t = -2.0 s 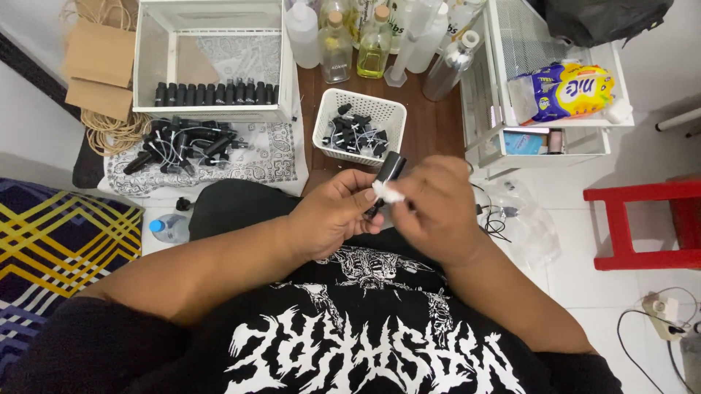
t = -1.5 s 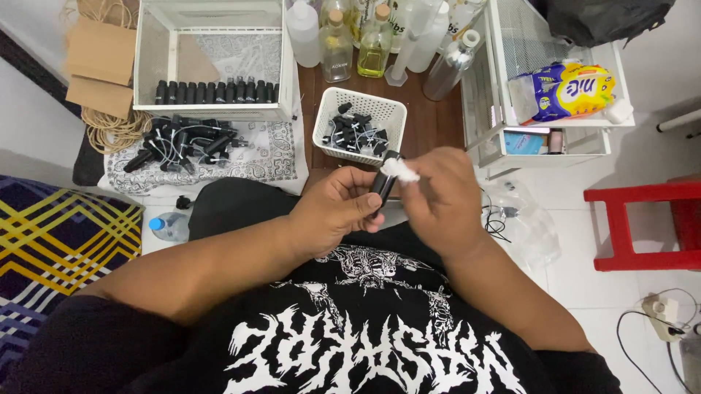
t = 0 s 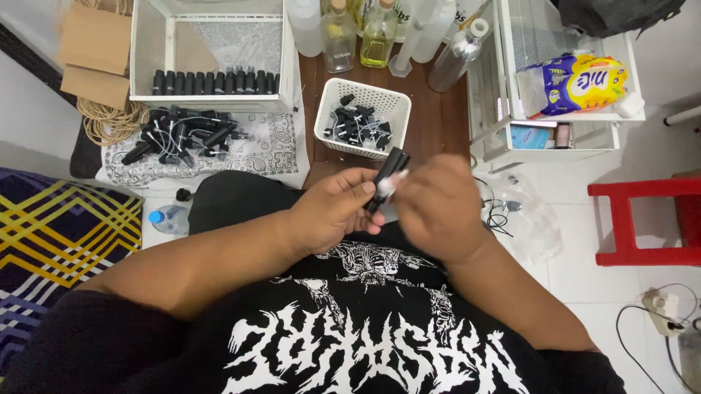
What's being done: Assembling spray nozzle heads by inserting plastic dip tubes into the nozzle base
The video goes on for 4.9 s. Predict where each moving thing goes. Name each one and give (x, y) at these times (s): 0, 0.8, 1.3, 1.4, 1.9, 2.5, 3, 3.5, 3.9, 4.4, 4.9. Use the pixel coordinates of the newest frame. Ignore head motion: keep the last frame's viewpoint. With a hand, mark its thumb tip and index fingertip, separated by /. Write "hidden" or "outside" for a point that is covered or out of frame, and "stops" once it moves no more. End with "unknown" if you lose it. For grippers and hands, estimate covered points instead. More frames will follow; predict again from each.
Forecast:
small black bottle: (387, 180) (385, 180) (382, 173) (379, 172) (379, 179) (376, 180) (371, 181) (368, 178) (371, 182) (371, 176) (374, 168)
crumpled white tissue: (388, 186) (399, 176) (397, 168) (390, 172) (389, 172) (379, 190) (370, 194) (366, 191) (361, 198) (373, 179) (377, 178)
left hand: (374, 183)/(387, 180) (380, 190)/(385, 179) (383, 192)/(382, 174) (383, 192)/(379, 171) (383, 198)/(388, 172) (385, 200)/(392, 165) (380, 208)/(382, 162) (376, 204)/(377, 154) (373, 205)/(376, 157) (374, 194)/(373, 152) (356, 175)/(380, 171)
right hand: (396, 194)/(396, 191) (403, 178)/(398, 166) (400, 172)/(398, 162) (393, 176)/(390, 167) (393, 174)/(390, 169) (380, 196)/(378, 195) (375, 195)/(371, 192) (370, 190)/(370, 191) (367, 197)/(364, 194) (378, 178)/(378, 177) (377, 187)/(377, 182)

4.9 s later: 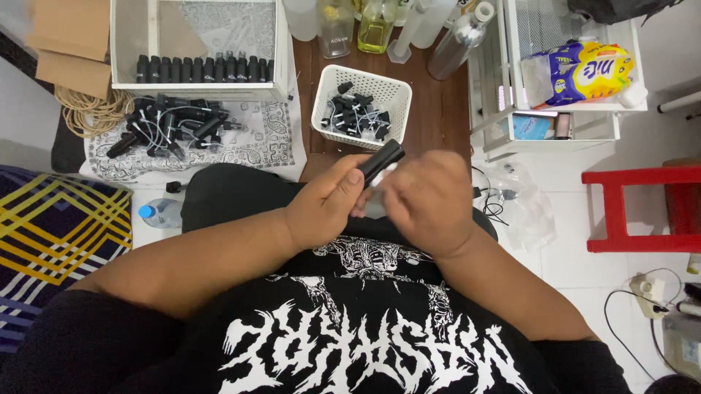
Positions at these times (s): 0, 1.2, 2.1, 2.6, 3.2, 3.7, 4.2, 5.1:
small black bottle: (378, 163) (384, 187) (372, 195) (358, 183) (362, 182) (362, 182) (371, 196) (394, 193)
crumpled white tissue: (382, 175) (412, 164) (386, 183) (358, 201) (361, 199) (368, 186) (395, 178) (408, 196)
left hand: (359, 171)/(384, 167) (373, 195)/(383, 205) (369, 195)/(389, 183) (357, 179)/(368, 162) (352, 166)/(372, 173) (353, 164)/(369, 173) (367, 175)/(380, 189) (397, 175)/(406, 182)
right hand: (383, 185)/(383, 179) (412, 172)/(413, 167) (389, 187)/(389, 184) (360, 210)/(361, 202) (364, 197)/(368, 197) (372, 192)/(374, 187) (397, 184)/(396, 180) (412, 202)/(413, 203)

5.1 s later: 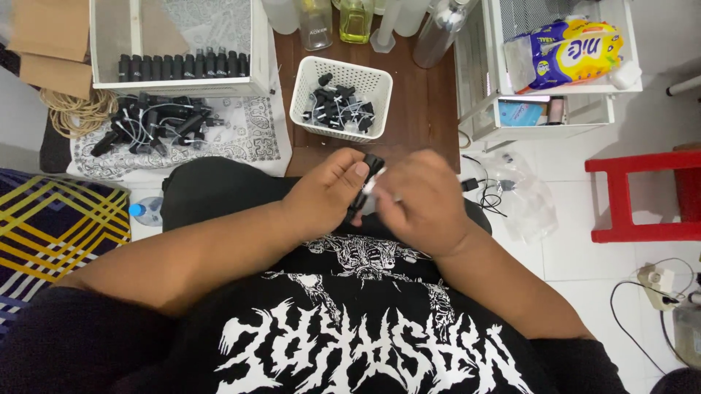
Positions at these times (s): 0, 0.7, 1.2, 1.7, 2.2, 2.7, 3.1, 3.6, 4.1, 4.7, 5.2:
small black bottle: (364, 184) (363, 159) (241, 73) (224, 53) (225, 58) (225, 60) hidden hidden hidden hidden hidden
small black bottle: (188, 126) (188, 126) hidden hidden hidden hidden hidden (206, 112) (225, 92) (266, 75) (339, 181)
crumpled white tissue: (370, 186) (415, 126) (419, 151) (425, 147) (426, 148) (425, 147) (427, 148) (428, 147) (427, 146) (426, 117) (375, 162)
left hand: (365, 165)/(376, 172) (362, 132)/(375, 145) (245, 78)/(231, 74) (233, 71)/(226, 69) (238, 78)/(241, 81) (240, 71)/(238, 80) (169, 100)/(173, 107) (215, 126)/(202, 117) (224, 94)/(239, 104) (285, 99)/(290, 70) (350, 188)/(354, 145)
right hand: (374, 192)/(376, 193) (418, 126)/(419, 123) (425, 149)/(425, 150) (427, 148)/(430, 150) (429, 148)/(431, 150) (428, 148)/(430, 149) (429, 147)/(433, 149) (430, 146)/(434, 148) (429, 146)/(431, 147) (432, 115)/(432, 109) (379, 165)/(378, 155)

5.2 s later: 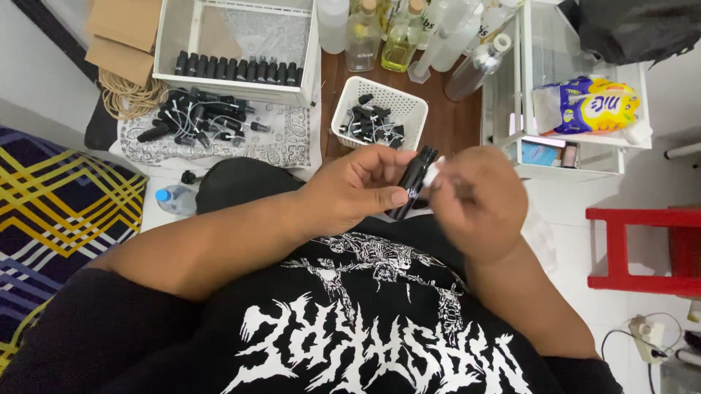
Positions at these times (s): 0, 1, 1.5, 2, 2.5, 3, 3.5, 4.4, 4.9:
small black bottle: (412, 183) (396, 174) (395, 176) (400, 185) (394, 184) (394, 181) (385, 179) (382, 177) (377, 177)
crumpled white tissue: (433, 173) (396, 193) (393, 204) (420, 179) (411, 182) (408, 179) (399, 178) (379, 194) (369, 203)
left hand: (403, 194)/(410, 157) (396, 195)/(399, 154) (389, 191)/(391, 153) (395, 198)/(397, 162) (384, 188)/(396, 160) (384, 186)/(394, 164) (368, 177)/(391, 161) (377, 167)/(394, 169) (376, 163)/(392, 168)
right hand: (437, 176)/(436, 168) (400, 200)/(400, 198) (398, 201)/(397, 198) (418, 185)/(418, 177) (409, 191)/(407, 185) (407, 187)/(404, 185) (401, 184)/(400, 183) (376, 205)/(381, 200) (369, 204)/(367, 205)

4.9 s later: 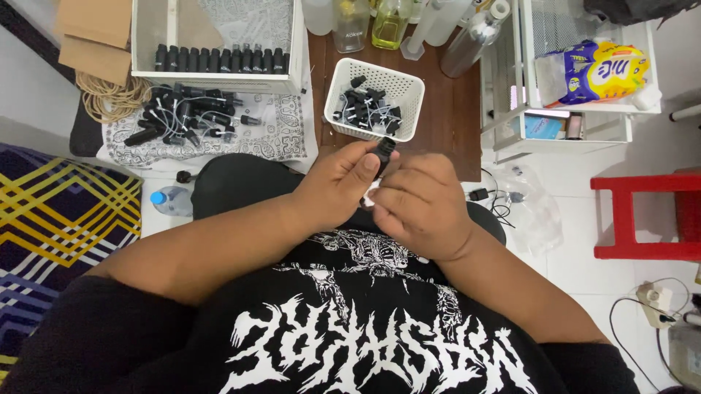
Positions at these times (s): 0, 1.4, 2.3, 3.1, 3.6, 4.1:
crumpled white tissue: (370, 196) (376, 184) (394, 166) (400, 164) (400, 159) (402, 155)
left hand: (376, 153)/(392, 156) (362, 143)/(386, 148) (370, 145)/(385, 159) (387, 159)/(381, 155) (387, 181)/(384, 146) (385, 178)/(387, 171)
right hand: (371, 197)/(369, 198) (376, 191)/(378, 189) (397, 173)/(396, 169) (404, 168)/(400, 167) (406, 163)/(402, 160) (405, 159)/(403, 156)

